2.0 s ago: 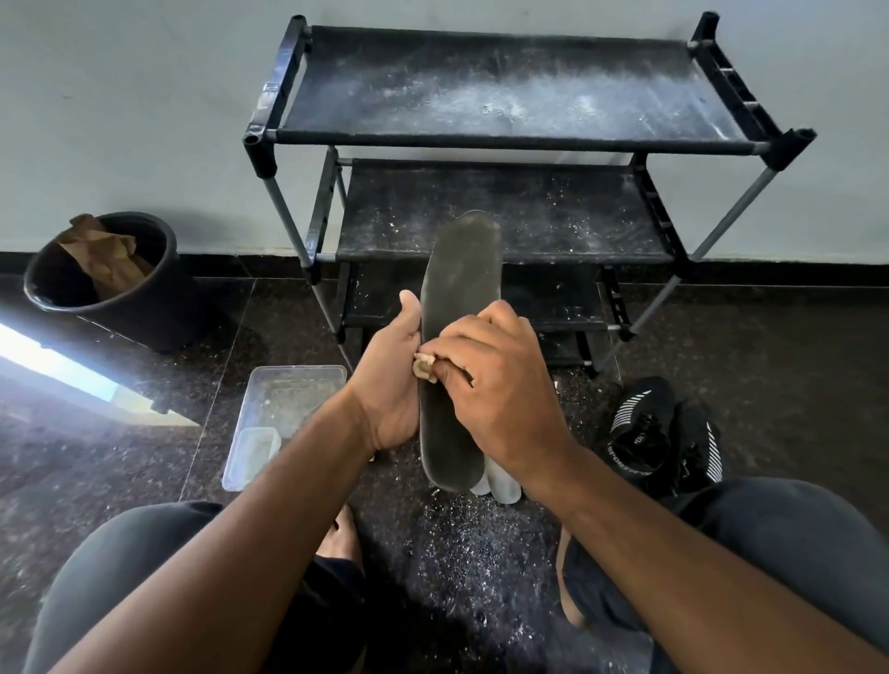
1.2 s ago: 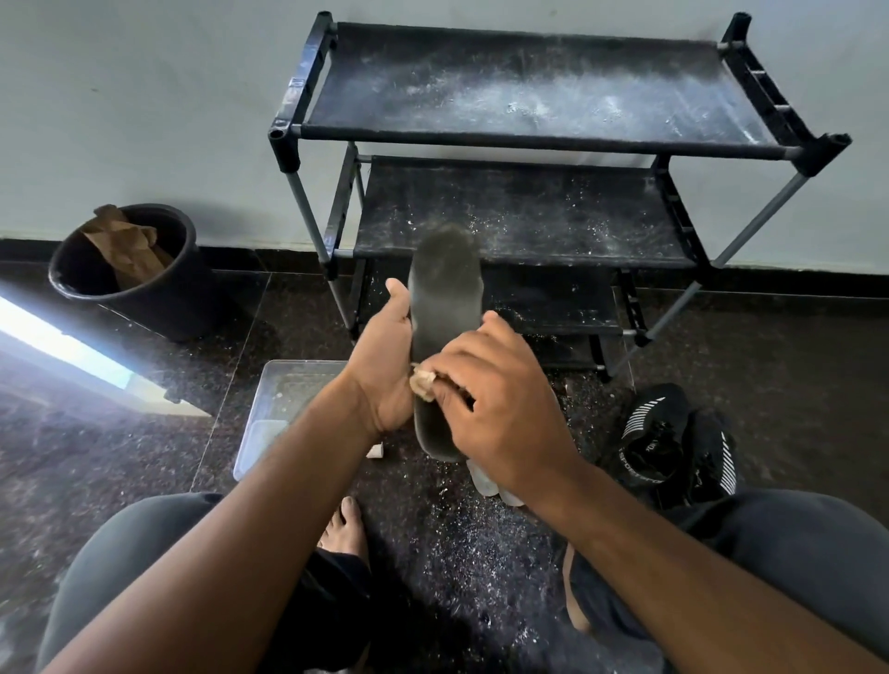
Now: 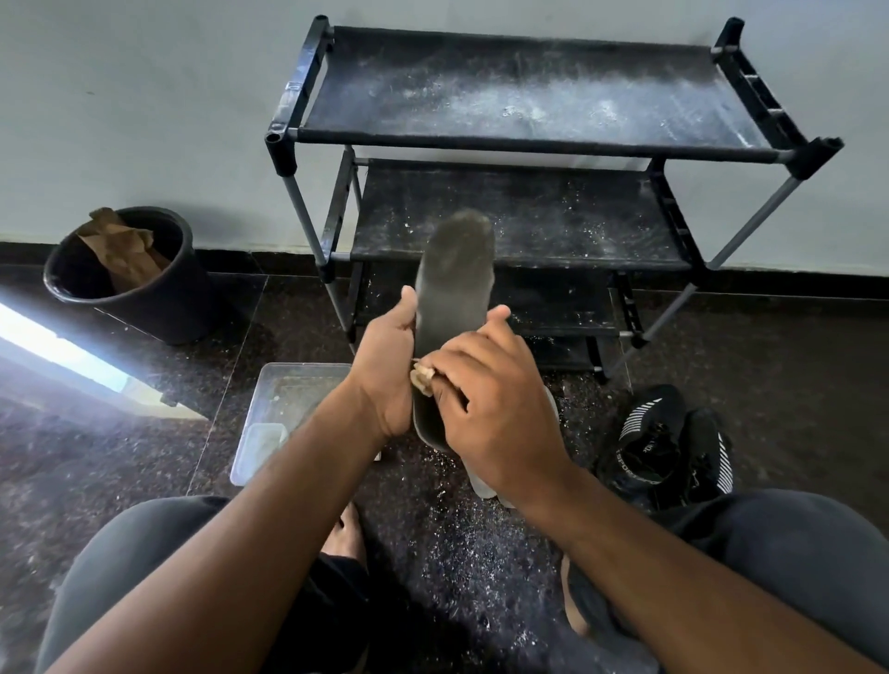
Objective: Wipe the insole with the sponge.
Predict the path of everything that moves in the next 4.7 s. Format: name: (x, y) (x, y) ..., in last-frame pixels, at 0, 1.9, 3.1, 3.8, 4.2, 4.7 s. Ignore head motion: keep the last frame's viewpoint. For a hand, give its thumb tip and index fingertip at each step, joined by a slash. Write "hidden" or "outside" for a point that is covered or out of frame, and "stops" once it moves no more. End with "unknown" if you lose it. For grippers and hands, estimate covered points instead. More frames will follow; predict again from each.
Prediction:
dark insole: (450, 333) (497, 385) (476, 362) (440, 308) (418, 299) (429, 310)
small crumpled tan sponge: (422, 378) (501, 309) (504, 311) (431, 356) (412, 381) (400, 401)
left hand: (419, 285)/(501, 313) (451, 296)/(524, 329) (467, 314)/(512, 340) (416, 288)/(486, 306) (394, 278)/(466, 287) (404, 289)/(474, 295)
right hand: (436, 365)/(430, 368) (514, 309)/(510, 307) (518, 307)/(515, 307) (443, 360)/(439, 349) (427, 383)/(423, 379) (414, 383)/(408, 390)

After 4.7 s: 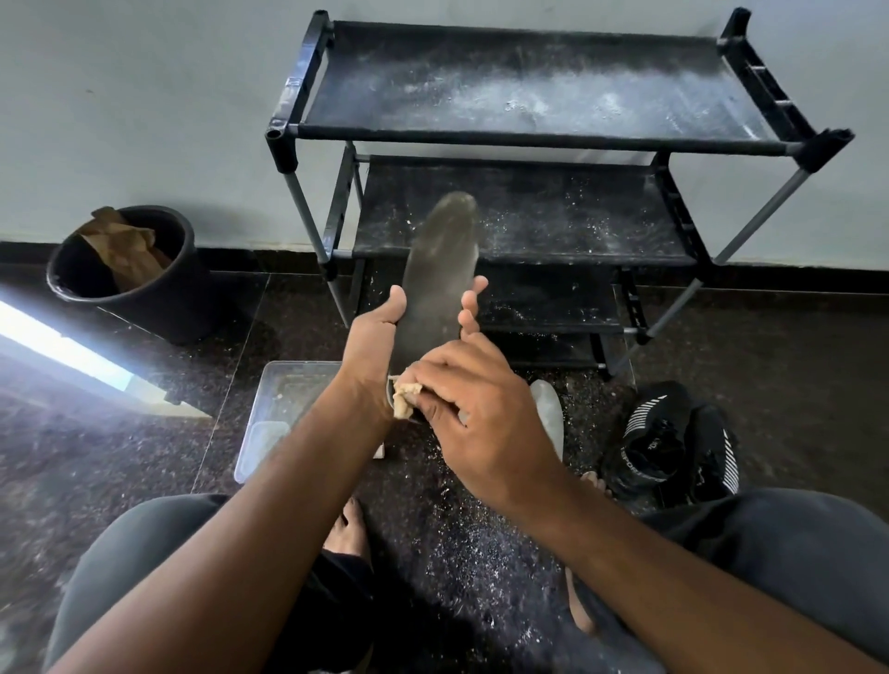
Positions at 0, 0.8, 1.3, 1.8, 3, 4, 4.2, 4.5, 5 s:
dark insole: (433, 307) (449, 340) (449, 359) (437, 427) (432, 460) (434, 453) (435, 454) (432, 455) (424, 453)
small crumpled tan sponge: (404, 399) (492, 375) (488, 384) (455, 436) (445, 458) (451, 469) (453, 469) (445, 473) (459, 456)
left hand: (408, 286)/(479, 292) (415, 319)/(443, 326) (411, 353)/(438, 346) (406, 407)/(419, 411) (420, 430)/(424, 425) (425, 434)/(427, 437) (426, 440)/(436, 436) (428, 445)/(437, 442) (446, 426)/(448, 428)
right hand: (419, 381)/(412, 388) (500, 360)/(480, 349) (476, 349)/(481, 382) (446, 416)/(456, 424) (436, 447)/(447, 451) (450, 459)/(454, 464) (457, 454)/(454, 458) (449, 462)/(448, 465) (478, 431)/(469, 431)

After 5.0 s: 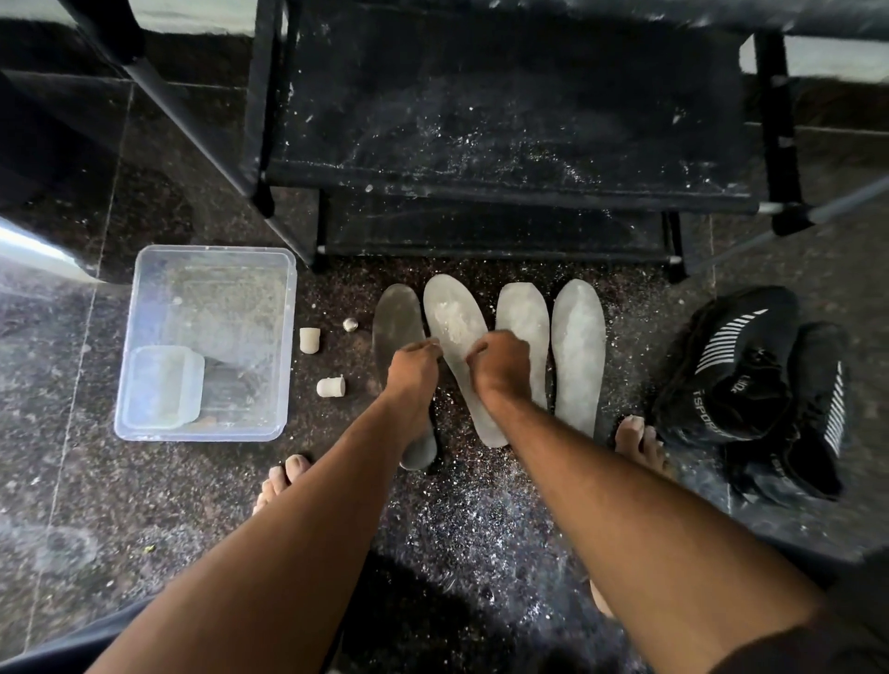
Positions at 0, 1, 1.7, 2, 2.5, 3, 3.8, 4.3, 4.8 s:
white-powdered insole: (465, 361) (464, 362) (495, 276) (488, 212) (512, 268) (495, 243) (485, 205) (447, 174) (469, 151)
small crumpled tan sponge: (452, 390) (491, 343) (600, 319) (805, 366) outside outside outside outside outside
left hand: (434, 352)/(438, 350) (452, 338)/(454, 345) (470, 299)/(500, 315) (458, 309)/(522, 346) outside unknown
right hand: (482, 357)/(469, 357) (490, 332)/(502, 325) (585, 294)/(594, 287) (792, 314)/(807, 318) outside outside unknown

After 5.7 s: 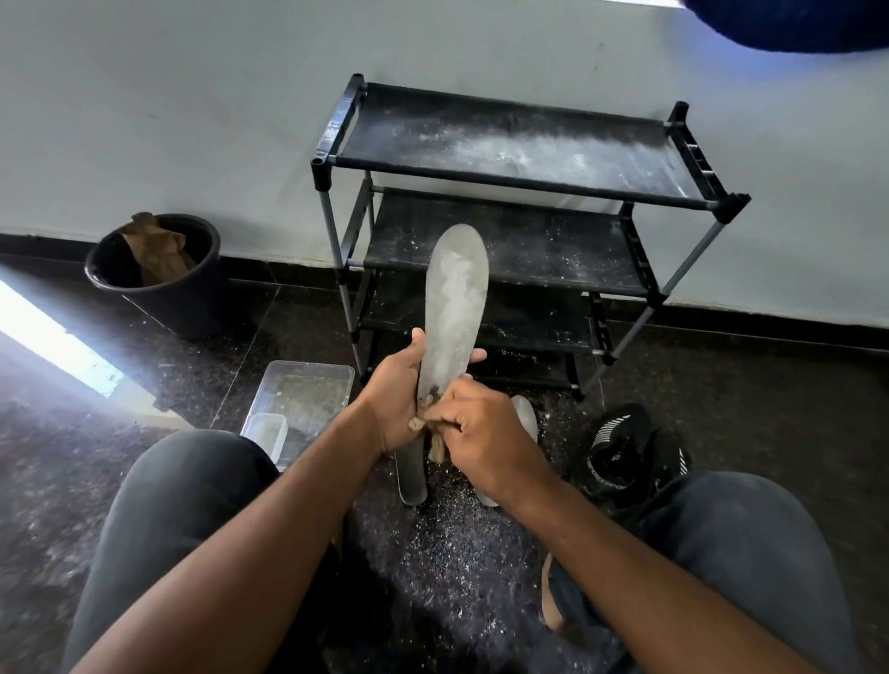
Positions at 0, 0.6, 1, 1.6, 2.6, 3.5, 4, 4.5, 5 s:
white-powdered insole: (451, 329) (467, 330) (463, 319) (480, 318) (467, 309) (468, 310) (447, 307) (457, 310) (458, 306)
small crumpled tan sponge: (429, 435) (428, 407) (428, 412) (447, 384) (439, 380) (435, 390) (437, 399) (429, 402) (427, 397)
left hand: (423, 329)/(483, 365) (439, 334)/(492, 370) (430, 329)/(488, 357) (444, 335)/(492, 367) (434, 322)/(493, 346) (438, 321)/(496, 344) (421, 317)/(482, 332) (423, 321)/(483, 340) (420, 314)/(487, 334)
right hand: (439, 415)/(420, 415) (442, 398)/(428, 397) (443, 404)/(432, 404) (456, 389)/(452, 353) (450, 379)/(441, 365) (449, 377)/(440, 376) (446, 388)/(438, 386) (437, 391)/(431, 389) (439, 384)/(432, 382)

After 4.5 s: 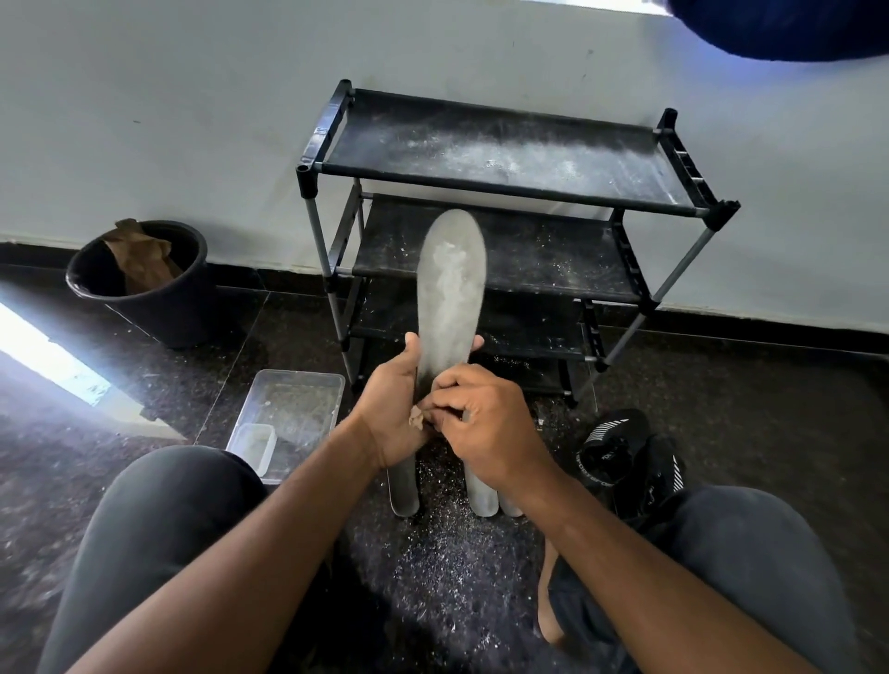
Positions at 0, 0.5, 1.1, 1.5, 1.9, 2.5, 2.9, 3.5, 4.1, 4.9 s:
white-powdered insole: (447, 321) (447, 317) (428, 316) (425, 317) (424, 309) (444, 340) (429, 323) (434, 342) (439, 347) (424, 359)
small crumpled tan sponge: (418, 417) (416, 412) (417, 426) (422, 421) (426, 414) (435, 405) (443, 397) (433, 414) (441, 400) (433, 408)
left hand: (412, 333)/(474, 351) (409, 326)/(477, 345) (395, 322)/(462, 336) (394, 321)/(463, 331) (394, 320)/(463, 328) (407, 337)/(467, 359) (392, 315)/(457, 340) (400, 322)/(442, 358) (407, 327)/(445, 363) (392, 332)/(434, 366)
right hand: (427, 405)/(420, 404) (428, 398)/(421, 396) (432, 412)/(422, 415) (433, 407)/(423, 411) (437, 402)/(429, 408) (444, 397)/(439, 404) (453, 388)/(444, 387) (447, 404)/(435, 411) (450, 395)/(442, 403) (445, 399)/(437, 411)

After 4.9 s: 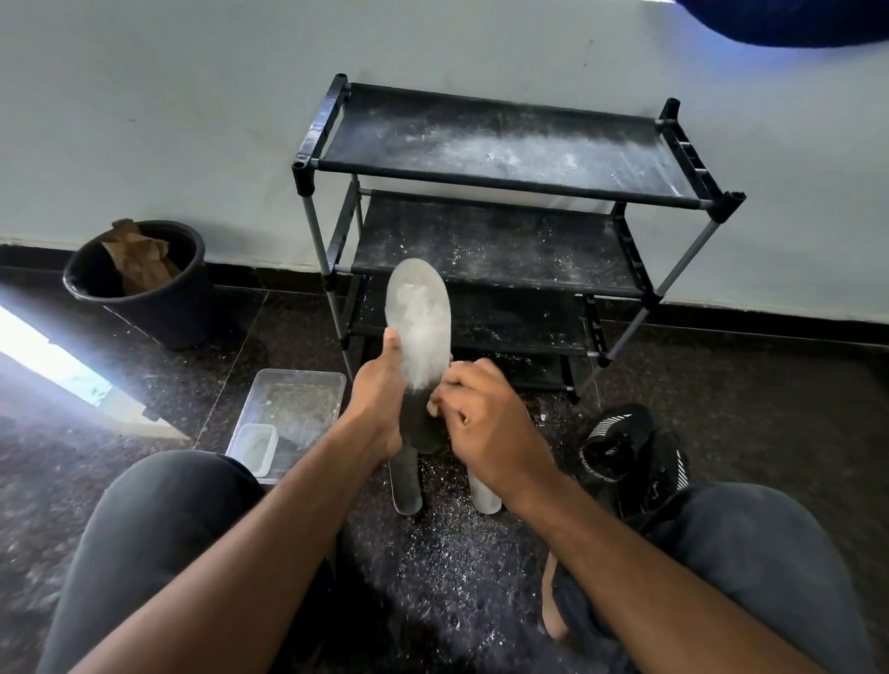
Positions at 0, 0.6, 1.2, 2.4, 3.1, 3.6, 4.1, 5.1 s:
white-powdered insole: (424, 357) (420, 351) (417, 353) (416, 356) (427, 358) (440, 361) (451, 359) (458, 364)
small crumpled tan sponge: (433, 407) (437, 400) (424, 409) (417, 414) (423, 409) (431, 403) (438, 390) (439, 387)
left hand: (391, 330)/(434, 364) (389, 322)/(423, 353) (389, 327)/(427, 359) (381, 326)/(416, 355) (399, 331)/(435, 370) (408, 326)/(452, 371) (405, 320)/(460, 381) (403, 328)/(472, 356)
right hand: (446, 398)/(438, 410) (448, 381)/(444, 379) (438, 403)/(419, 397) (433, 425)/(418, 416) (435, 409)/(428, 419) (442, 411)/(431, 408) (453, 398)/(447, 403) (452, 386)/(440, 378)

